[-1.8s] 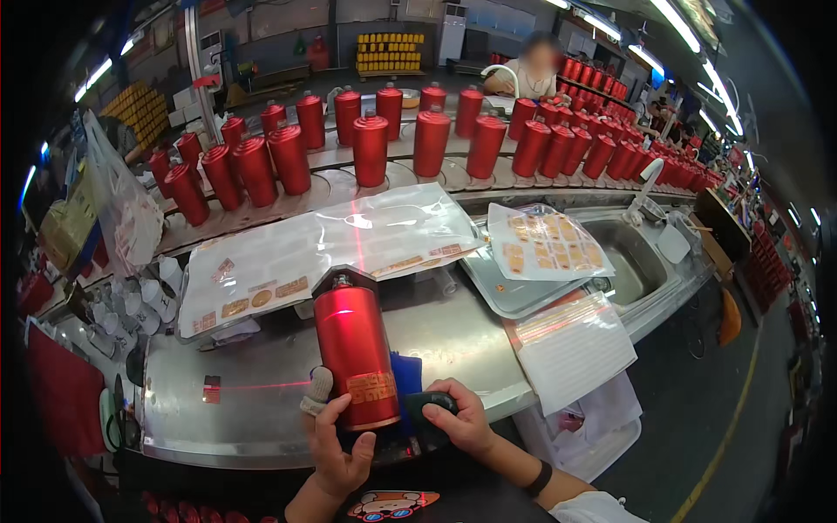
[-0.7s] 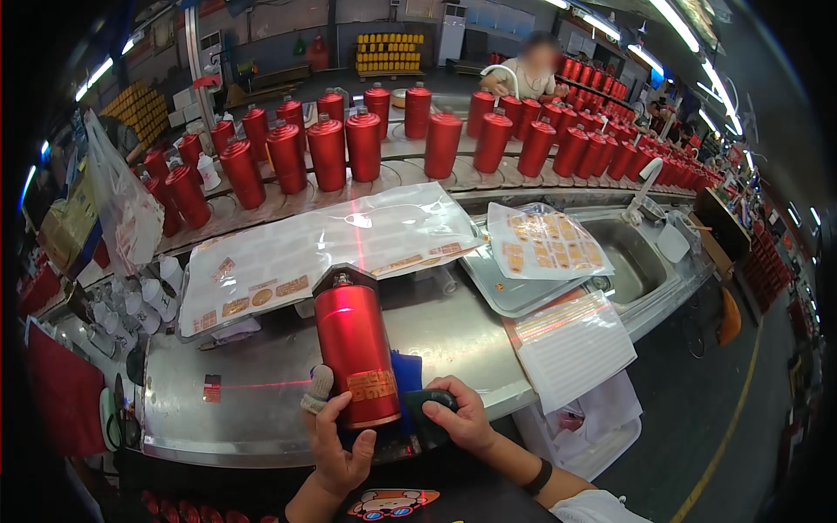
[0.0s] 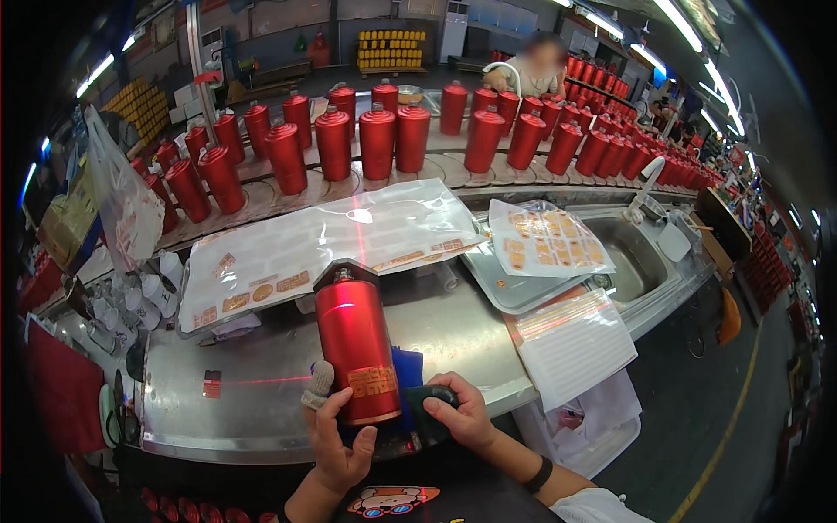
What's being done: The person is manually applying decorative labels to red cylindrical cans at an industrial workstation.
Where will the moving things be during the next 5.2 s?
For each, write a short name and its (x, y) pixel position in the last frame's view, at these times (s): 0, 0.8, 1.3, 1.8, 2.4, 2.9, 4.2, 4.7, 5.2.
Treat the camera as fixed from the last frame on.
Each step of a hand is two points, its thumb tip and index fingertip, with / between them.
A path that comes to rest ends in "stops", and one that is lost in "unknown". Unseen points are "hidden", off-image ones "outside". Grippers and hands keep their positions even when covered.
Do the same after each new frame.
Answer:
dark green scraper: (426, 403) (439, 406) (427, 435) (419, 431) (425, 433) (424, 434) (399, 422) (398, 422) (388, 399)
left hand: (371, 429)/(346, 391) (375, 430)/(344, 388) (372, 427)/(349, 376) (369, 423)/(350, 377) (371, 424)/(354, 377) (370, 424)/(350, 376) (372, 413)/(349, 365) (374, 418)/(328, 369) (377, 413)/(326, 362)
right hand: (426, 403)/(424, 390) (435, 402)/(434, 387) (419, 430)/(414, 410) (411, 427)/(408, 408) (417, 427)/(413, 409) (415, 430)/(413, 410) (416, 433)/(406, 424) (417, 429)/(406, 421) (412, 418)/(397, 403)

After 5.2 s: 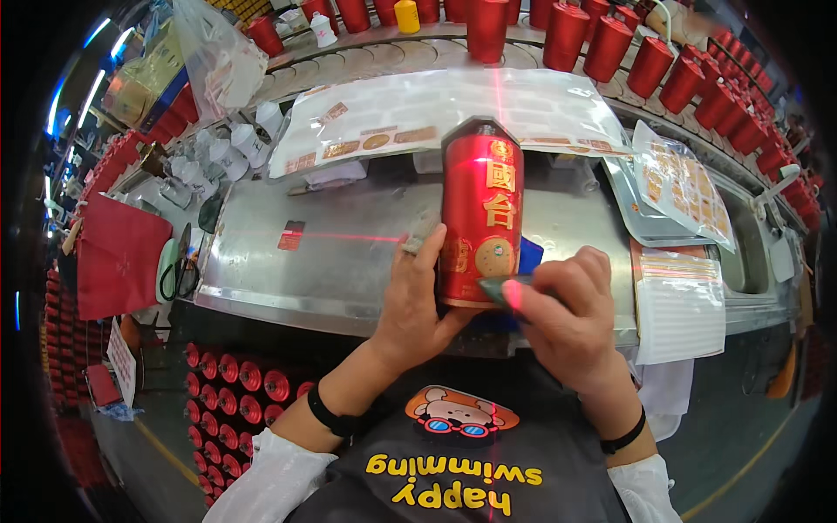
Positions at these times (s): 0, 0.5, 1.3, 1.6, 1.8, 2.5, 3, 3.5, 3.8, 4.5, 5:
dark green scraper: (504, 292) (564, 308) (570, 317) (571, 313) (571, 309) (573, 311) (494, 295) (500, 294) (519, 278) (558, 258) (555, 268)
left hand: (477, 305)/(440, 230) (444, 320)/(413, 234) (447, 333)/(433, 257) (452, 331)/(434, 256) (451, 327)/(430, 250) (448, 322)/(426, 251) (476, 312)/(452, 224) (476, 314)/(446, 232) (477, 314)/(440, 235) (490, 337)/(506, 279) (472, 303)/(486, 270)
right hand: (521, 322)/(515, 299) (566, 297)/(568, 291) (574, 307)/(582, 303) (576, 302)/(582, 299) (577, 297)/(583, 295) (577, 298)/(581, 293) (520, 315)/(510, 296) (522, 318)/(513, 298) (513, 300)/(517, 273) (551, 252)/(556, 245) (550, 263)/(555, 258)

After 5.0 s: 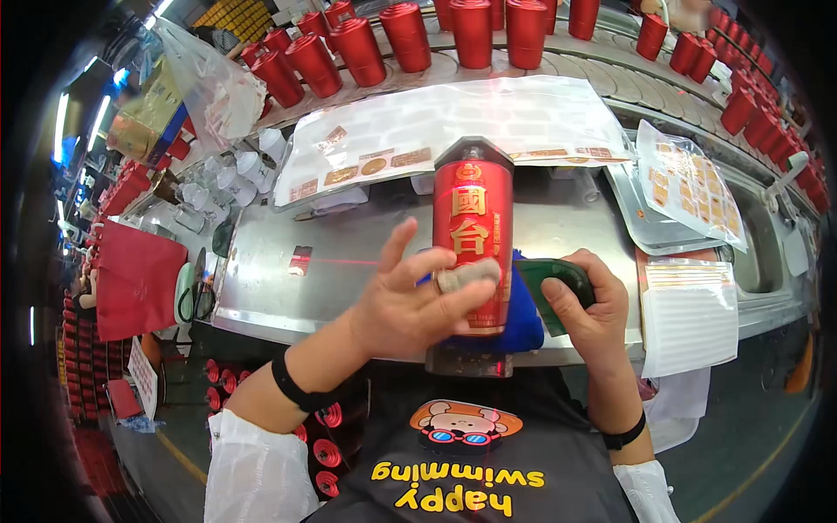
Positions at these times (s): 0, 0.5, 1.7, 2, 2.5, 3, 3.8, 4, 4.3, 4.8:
dark green scraper: (552, 286) (545, 290) (515, 243) (521, 264) (527, 327) (536, 342) (527, 331) (531, 295) (541, 285) (495, 337)
left hand: (469, 324)/(482, 291) (451, 312)/(466, 281) (429, 372)/(442, 207) (431, 382)/(448, 209) (428, 395)/(508, 320) (475, 416)/(524, 400) (447, 284)/(430, 232) (476, 322)/(432, 242) (489, 338)/(451, 252) (482, 326)/(452, 247)
right hand: (546, 281)/(552, 275) (538, 288)/(544, 280) (478, 284)/(485, 269) (486, 296)/(494, 286) (505, 349)/(495, 336) (512, 355)/(506, 341) (517, 342)/(520, 322) (527, 287)/(533, 273) (532, 283)/(539, 269) (518, 360)/(513, 348)

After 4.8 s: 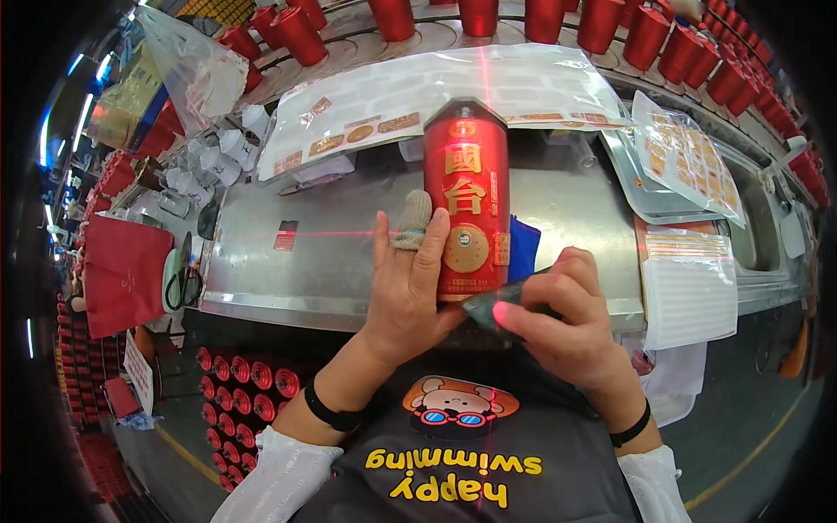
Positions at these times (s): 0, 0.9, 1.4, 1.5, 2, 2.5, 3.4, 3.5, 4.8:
dark green scraper: (494, 306) (483, 318) (492, 316) (492, 317) (492, 316) (501, 316) (497, 314) (499, 314) (571, 270)
left hand: (479, 296)/(446, 211) (473, 300)/(423, 215) (481, 289)/(454, 208) (482, 293)/(460, 213) (476, 301)/(434, 217) (478, 296)/(452, 217) (478, 296)/(447, 221) (476, 298)/(444, 223) (467, 300)/(445, 215)
right hand: (519, 331)/(514, 317) (507, 336)/(508, 326) (513, 325)/(514, 321) (513, 324)/(514, 319) (520, 327)/(512, 316) (525, 327)/(515, 311) (525, 325)/(516, 312) (524, 326)/(516, 314) (570, 280)/(574, 254)

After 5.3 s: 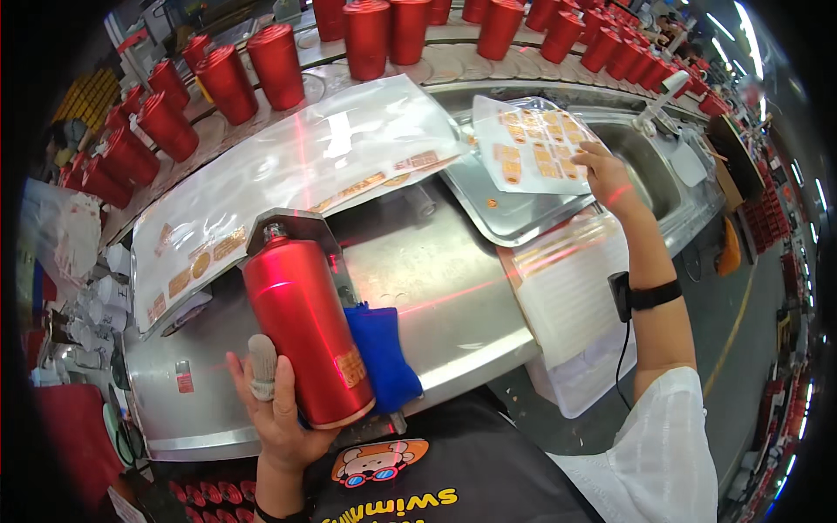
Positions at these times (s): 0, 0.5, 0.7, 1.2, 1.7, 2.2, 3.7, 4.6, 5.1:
red cylindrical bottle: (309, 329) (311, 336) (306, 337) (318, 335) (322, 336) (322, 336) (322, 336) (339, 333) (327, 325)
dark green scraper: (433, 241) (443, 160) (446, 138) (407, 137) hidden hidden (427, 135) hidden hidden
gold lettering decal: (163, 239) (163, 239) (163, 239) (163, 239) (163, 239) (192, 212) (347, 175) (494, 116) (338, 318)
left hand: (347, 404)/(281, 357) (367, 417)/(285, 368) (370, 419)/(292, 370) (376, 418)/(298, 365) (143, 267)/(156, 241) (171, 251)/(191, 222) (299, 261)/(283, 260) (379, 440)/(285, 345) (368, 404)/(279, 342)
right hand: (588, 169)/(569, 158) (470, 115)/(453, 112) (443, 163)/(424, 159) (401, 171)/(387, 162) (404, 166)/(394, 160) unknown

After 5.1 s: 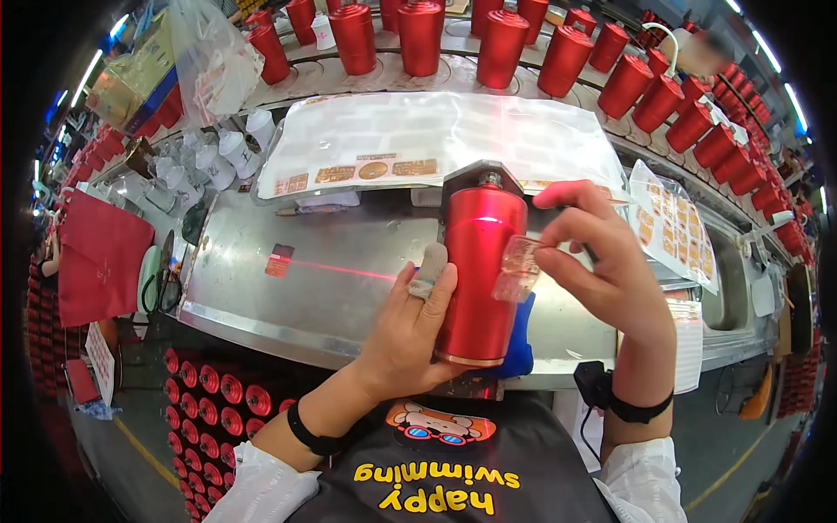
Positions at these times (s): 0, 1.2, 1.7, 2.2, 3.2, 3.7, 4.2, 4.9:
gold lettering decal: (518, 268) (487, 248) stops
left hand: (476, 358)/(451, 264) (479, 229)/(449, 189) (478, 231)/(447, 188) (480, 237)/(446, 189) (481, 243)/(446, 188) (473, 240)/(447, 192) stops
right hand: (545, 256)/(556, 248) (507, 235)/(522, 223) (492, 257)/(516, 231) (491, 259)/(517, 231) (498, 250)/(516, 231) (491, 255)/(518, 229) (490, 246)/(516, 227) (496, 236)/(515, 225)

